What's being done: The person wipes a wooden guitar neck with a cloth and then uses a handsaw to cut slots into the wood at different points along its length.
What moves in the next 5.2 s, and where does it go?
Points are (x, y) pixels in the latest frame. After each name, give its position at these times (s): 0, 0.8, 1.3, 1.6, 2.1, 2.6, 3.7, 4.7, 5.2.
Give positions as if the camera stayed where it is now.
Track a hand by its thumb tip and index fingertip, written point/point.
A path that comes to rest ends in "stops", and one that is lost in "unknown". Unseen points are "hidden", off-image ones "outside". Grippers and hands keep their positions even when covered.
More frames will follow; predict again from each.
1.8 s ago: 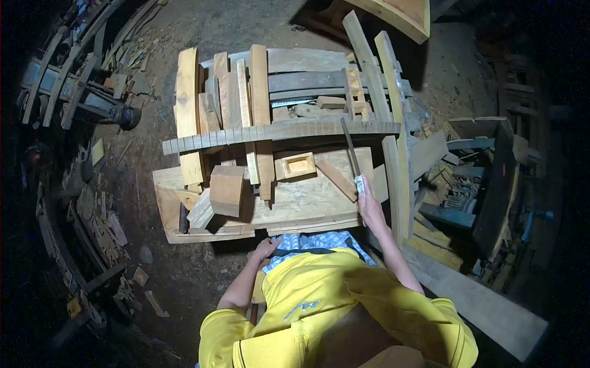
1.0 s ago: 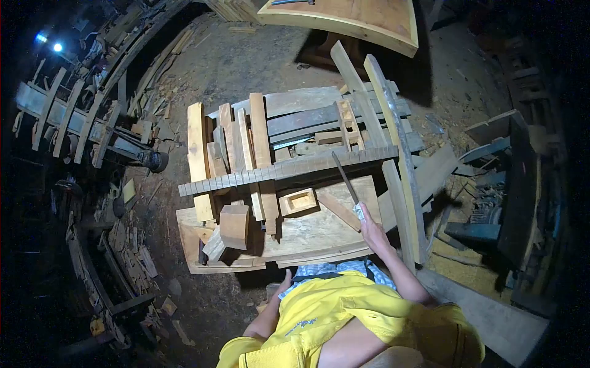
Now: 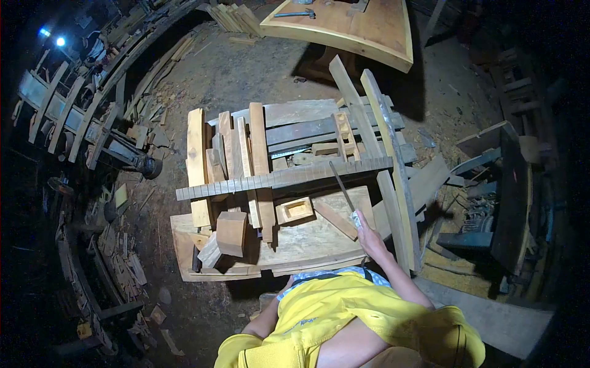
handsaw with wrapped handle: (348, 198) (344, 196) (344, 198) (343, 196) (344, 197) (342, 198) (344, 198) (344, 198) (346, 186)
right hand: (360, 231)/(362, 211) (358, 231)/(360, 210) (357, 232)/(359, 211) (355, 232)/(358, 212) (356, 232)/(358, 212) (355, 233)/(356, 213) (355, 233)/(358, 214) (355, 230)/(358, 211) (353, 219)/(356, 199)

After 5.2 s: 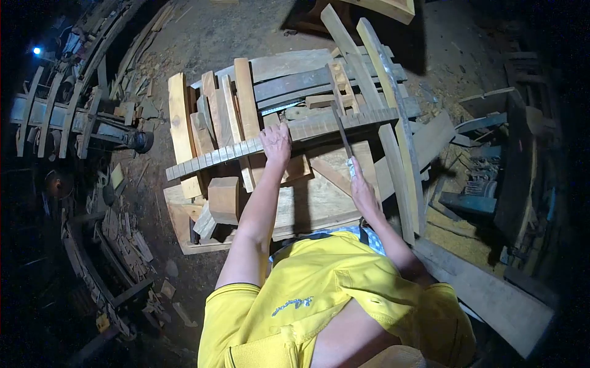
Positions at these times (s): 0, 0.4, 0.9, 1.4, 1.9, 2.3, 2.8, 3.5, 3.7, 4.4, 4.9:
handsaw with wrapped handle: (346, 143) (341, 146) (335, 130) (331, 117) (330, 115) (335, 129) (339, 136) (330, 113) (335, 127) (337, 149) (338, 147)
right hand: (355, 180)/(358, 158) (350, 182)/(353, 161) (344, 166)/(346, 144) (340, 152)/(341, 131) (341, 151)/(342, 131) (346, 166)/(346, 144) (349, 170)/(349, 147) (342, 148)/(341, 126) (348, 165)/(347, 143) (349, 185)/(351, 163) (349, 185)/(351, 161)

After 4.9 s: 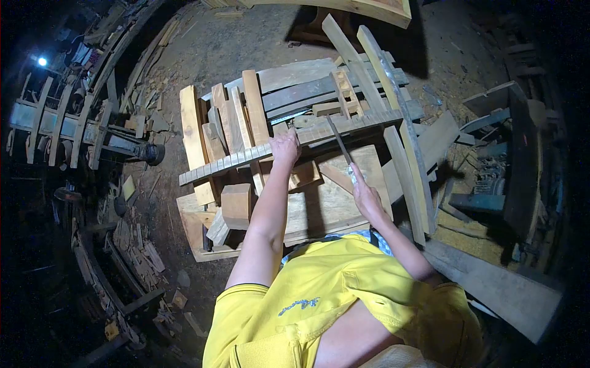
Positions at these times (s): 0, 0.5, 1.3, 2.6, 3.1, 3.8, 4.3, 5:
handsaw with wrapped handle: (344, 150) (336, 134) (345, 149) (348, 151) (330, 126) (329, 126) (336, 126) (335, 138)
right hand: (356, 185)/(357, 163) (348, 164)/(346, 142) (355, 176)/(350, 160) (357, 177)/(352, 156) (340, 151)/(343, 139) (341, 151)/(341, 137) (346, 154)/(341, 136) (342, 172)/(347, 164)

